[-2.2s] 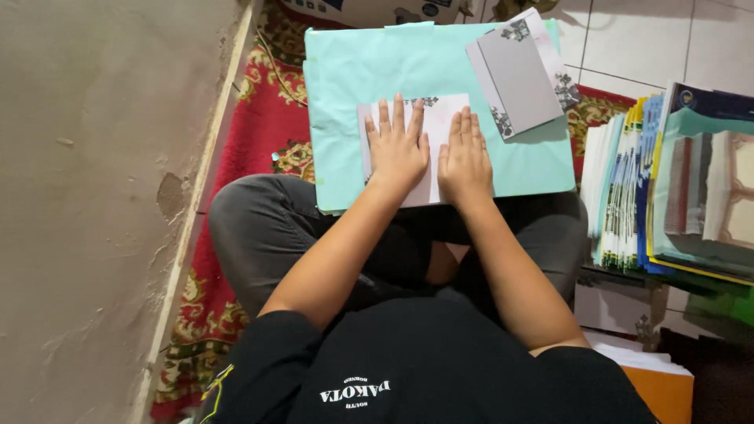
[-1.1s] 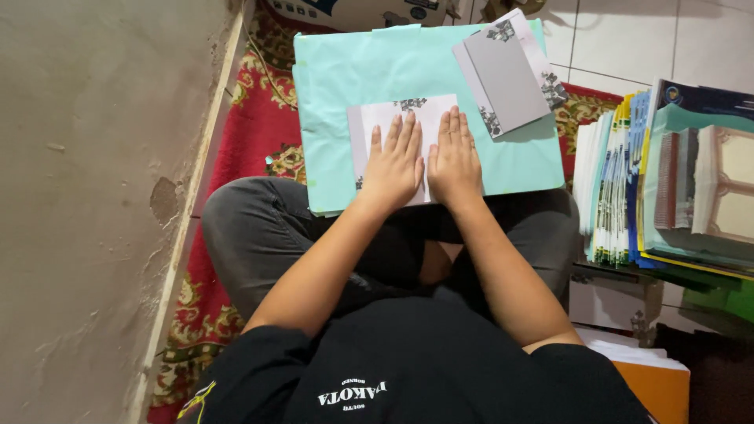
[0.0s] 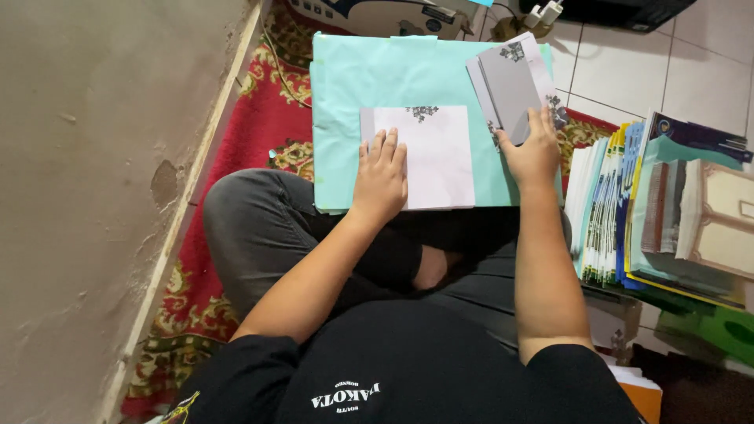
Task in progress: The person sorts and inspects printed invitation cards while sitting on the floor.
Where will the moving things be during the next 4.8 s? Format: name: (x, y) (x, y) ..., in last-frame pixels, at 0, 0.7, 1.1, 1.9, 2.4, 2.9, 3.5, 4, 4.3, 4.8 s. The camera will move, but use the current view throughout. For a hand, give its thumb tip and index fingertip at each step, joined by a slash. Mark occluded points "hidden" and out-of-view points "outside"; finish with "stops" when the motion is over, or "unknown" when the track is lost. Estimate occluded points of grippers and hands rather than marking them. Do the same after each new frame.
grey and pink floral invitation card: (510, 93) (512, 101) (508, 105) (512, 105) (469, 132) (441, 142) (451, 148) (401, 131) (401, 138) (435, 137)
grey and pink floral invitation card: (501, 97) (503, 108) (501, 110) (510, 108) (469, 132) (441, 142) (458, 148) (488, 127) (507, 107) (504, 107)
left hand: (402, 174)/(404, 147) (401, 172)/(404, 146) (401, 173)/(404, 146) (403, 174)/(404, 147) (431, 157)/(428, 150) (418, 157)/(400, 127) (424, 163)/(428, 161) (378, 139)/(386, 148) (380, 144)/(381, 157) (396, 149)/(398, 146)
right hand: (497, 137)/(530, 110) (513, 140)/(519, 141) (504, 148)/(528, 139) (534, 129)/(544, 120) (493, 160)/(492, 160) (478, 171)/(476, 170) (478, 174)/(475, 167) (525, 137)/(529, 134) (534, 118)/(555, 105) (460, 171)/(458, 165)

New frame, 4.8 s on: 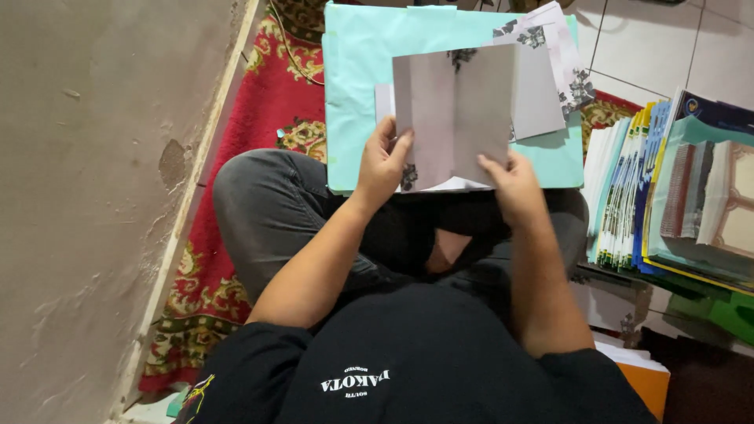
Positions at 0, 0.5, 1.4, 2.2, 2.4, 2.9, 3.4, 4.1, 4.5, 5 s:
grey and pink floral invitation card: (454, 118) (439, 132) (433, 135) stops
left hand: (412, 130)/(415, 127) (401, 149)/(379, 103) (419, 152)/(393, 113) (423, 119)/(412, 88) (424, 121)/(416, 88) (427, 124)/(424, 90) (430, 126)/(425, 89) (426, 125)/(423, 90) (444, 136)/(444, 104) (444, 152)/(442, 116)
right hand: (477, 154)/(476, 148) (487, 170)/(492, 137) (472, 163)/(482, 132) (431, 196)/(436, 151) (431, 199)/(437, 151) (431, 199)/(437, 150) (438, 127)/(428, 93) (453, 131)/(449, 91) (456, 139)/(459, 104) (457, 139)/(459, 104)

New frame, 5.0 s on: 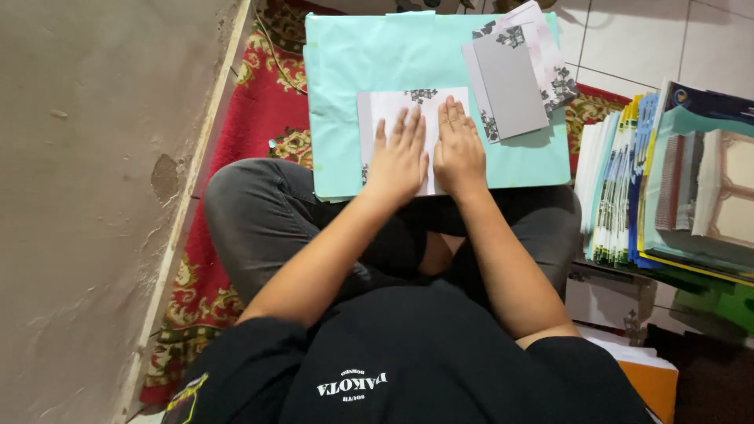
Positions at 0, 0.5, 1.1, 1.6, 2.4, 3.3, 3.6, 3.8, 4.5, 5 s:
grey and pink floral invitation card: (505, 85) (505, 85) (505, 85) (503, 83) (507, 115) (522, 120) (485, 106) (419, 132) stops
left hand: (427, 154)/(423, 118) (435, 113)/(428, 80) (424, 165)/(433, 132) (421, 165)/(429, 133) (385, 149)/(392, 126) (380, 147)/(386, 125) (410, 155)/(411, 125) (412, 154)/(390, 107) (386, 146)/(370, 113) (394, 149)/(375, 115)
right hand: (441, 141)/(441, 106) (443, 135)/(443, 103) (451, 126)/(444, 105) (492, 116)/(533, 82) (491, 147)/(531, 113) (507, 145)/(561, 113) (491, 163)/(530, 119) (448, 166)/(463, 128) (473, 139)/(485, 112) (466, 146)/(479, 115)

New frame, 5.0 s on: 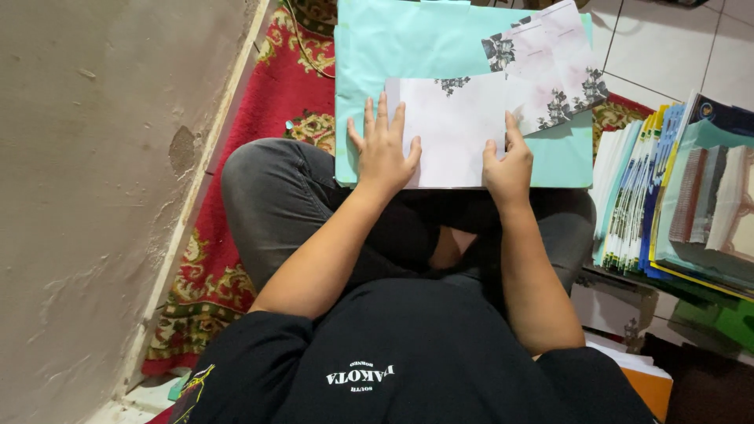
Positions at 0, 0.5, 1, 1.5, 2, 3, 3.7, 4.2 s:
left hand: (418, 140)/(402, 105) (420, 141)/(404, 105) (423, 143)/(405, 105) (431, 144)/(406, 104) (435, 146)/(408, 102) (441, 138)/(448, 106) (438, 140)/(439, 102) (437, 140)/(438, 102)
right hand: (491, 143)/(507, 113) (488, 147)/(506, 115) (443, 196)/(479, 130) (434, 156)/(438, 124) (450, 133)/(439, 97) (451, 139)/(452, 104) (450, 141)/(451, 107) (483, 152)/(480, 134)

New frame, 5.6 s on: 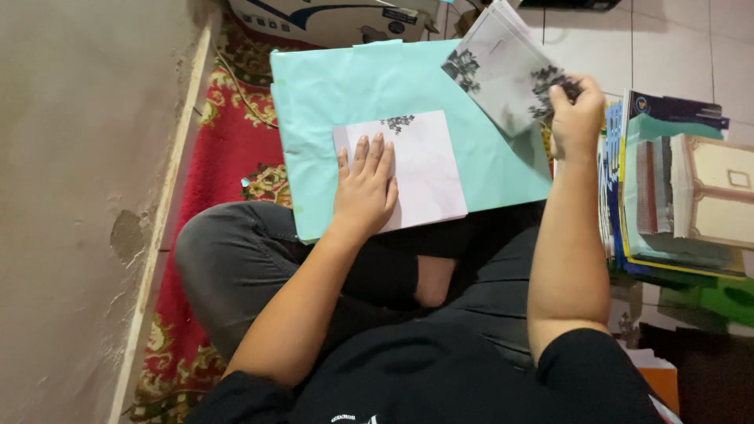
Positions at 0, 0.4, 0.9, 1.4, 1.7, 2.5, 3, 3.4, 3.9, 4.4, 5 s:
stack of floral invitation cards: (509, 68) (430, 201) (417, 177) (421, 186) (417, 178) (396, 188) (401, 181) (400, 181) (507, 141) (503, 142) (499, 142)
left hand: (394, 182)/(390, 143) (357, 155)/(409, 177) (402, 192)/(399, 168) (401, 196)/(394, 159) (397, 189)/(391, 169) (387, 179)/(393, 155) (390, 173)/(383, 150) (391, 173)/(385, 152) (362, 168)/(367, 150) (367, 171)/(378, 158) (367, 172)/(379, 162)
right hand: (554, 88)/(560, 84) (496, 180)/(516, 167) (437, 185)/(440, 156) (425, 195)/(437, 155) (430, 193)/(438, 163) (423, 200)/(417, 178) (449, 177)/(439, 160) (435, 186)/(445, 157) (528, 149)/(540, 127) (469, 166)/(511, 137) (479, 172)/(535, 132)

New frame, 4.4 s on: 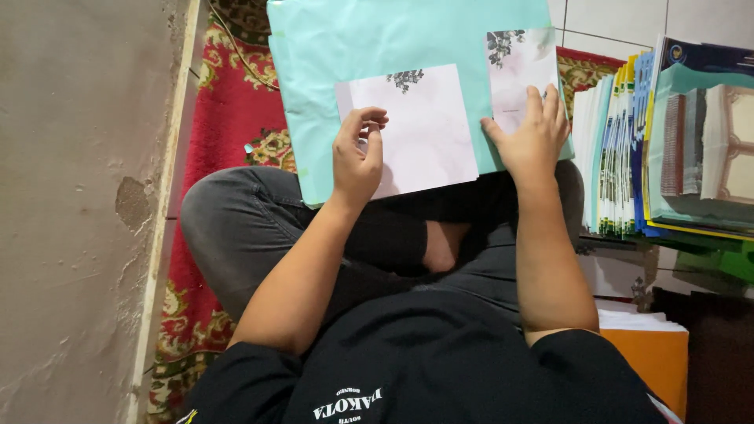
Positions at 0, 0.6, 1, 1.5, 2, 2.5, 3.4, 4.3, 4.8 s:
pink floral invitation card: (524, 88) (524, 86) (526, 84) (516, 88) (437, 148) (425, 176) (420, 110) (407, 129) (405, 131)
left hand: (374, 128)/(385, 114) (374, 129)/(387, 118) (373, 131)/(387, 119) (377, 129)/(389, 117) (339, 104)/(412, 110) (403, 165)/(424, 135) (398, 127)/(395, 116) (390, 138)/(354, 101) (394, 138)/(355, 102)
right hand: (483, 124)/(530, 90) (493, 130)/(557, 83) (504, 125)/(574, 92) (551, 109)/(556, 99) (481, 151)/(485, 159) (471, 184)/(443, 161) (454, 151)/(460, 140) (446, 144)/(465, 99) (435, 156)/(448, 116)

